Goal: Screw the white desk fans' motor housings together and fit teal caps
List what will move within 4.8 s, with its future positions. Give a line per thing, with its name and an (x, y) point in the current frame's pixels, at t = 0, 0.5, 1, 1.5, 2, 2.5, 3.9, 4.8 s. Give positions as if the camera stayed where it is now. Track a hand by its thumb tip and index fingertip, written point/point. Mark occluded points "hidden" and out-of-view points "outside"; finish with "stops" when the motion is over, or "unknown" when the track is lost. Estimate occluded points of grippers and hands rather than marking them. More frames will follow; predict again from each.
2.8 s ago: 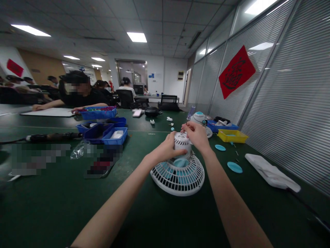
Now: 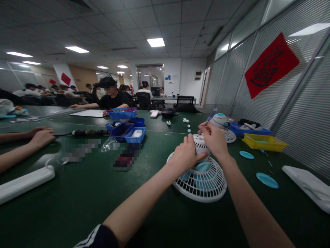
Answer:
right hand: (200, 126)/(198, 128) (199, 127)/(197, 130) (200, 127)/(198, 133) (200, 127)/(198, 133) (201, 127)/(199, 132) (200, 126)/(203, 133) stops

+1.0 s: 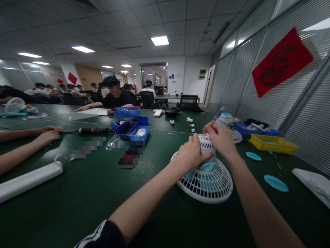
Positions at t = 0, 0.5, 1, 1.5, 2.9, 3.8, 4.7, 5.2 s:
screwdriver with clear purple handle: (214, 120) (214, 120) (216, 120) (215, 121) (218, 120) (219, 122) (219, 121) (226, 123)
right hand: (206, 126)/(203, 132) (206, 126)/(204, 132) (207, 126)/(205, 131) (206, 126)/(209, 132) (208, 126)/(208, 130) (210, 127)/(209, 131) (210, 125)/(210, 128) (218, 127)/(216, 129)

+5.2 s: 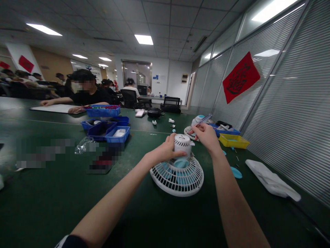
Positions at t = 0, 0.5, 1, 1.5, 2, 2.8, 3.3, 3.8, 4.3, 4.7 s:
white desk fan head with teal blades: (178, 167) (177, 168) (177, 168) (177, 168) (177, 167) (177, 178) stops
screwdriver with clear purple handle: (199, 124) (202, 124) (206, 124) (202, 125) (200, 126) (201, 124) (192, 126) stops
left hand: (186, 154)/(178, 135) (183, 146)/(176, 134) (179, 160)/(175, 160) (176, 168)/(169, 169) (176, 172)/(171, 172) (183, 176)/(172, 175) (178, 158)/(170, 146) (182, 167)/(172, 146) stops
right hand: (193, 127)/(191, 129) (198, 127)/(194, 128) (196, 124)/(197, 135) (194, 126)/(195, 135) (193, 127)/(195, 137) (192, 123)/(193, 133) (184, 124)/(186, 132) (184, 124)/(186, 132) (183, 128)/(185, 130) (182, 128)/(184, 130)

